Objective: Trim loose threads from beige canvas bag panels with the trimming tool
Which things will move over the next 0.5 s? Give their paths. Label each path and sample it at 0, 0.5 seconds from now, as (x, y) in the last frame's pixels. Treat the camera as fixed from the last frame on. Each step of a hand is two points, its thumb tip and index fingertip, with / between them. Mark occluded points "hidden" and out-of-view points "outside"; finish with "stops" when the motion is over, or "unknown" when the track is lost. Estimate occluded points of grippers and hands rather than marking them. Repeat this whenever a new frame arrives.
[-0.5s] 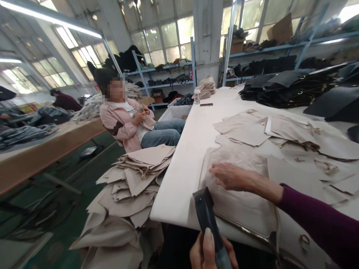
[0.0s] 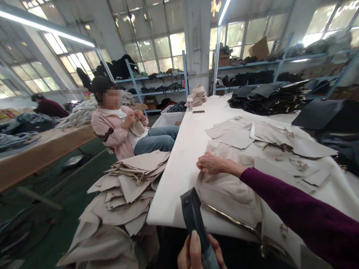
right hand: (201, 174)/(202, 171) (204, 178)/(206, 177)

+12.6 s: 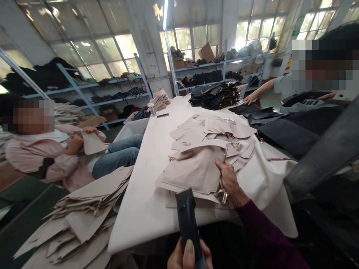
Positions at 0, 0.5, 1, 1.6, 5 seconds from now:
black electric thread trimmer: hidden (194, 232) (172, 249) (150, 243) (176, 177)
beige canvas bag panel with zipper: (194, 172) (189, 176) (173, 185) (166, 192) hidden
right hand: (216, 157)/(213, 157) (211, 163)/(208, 164) (205, 170)/(203, 169) (216, 187)/(218, 194) unknown

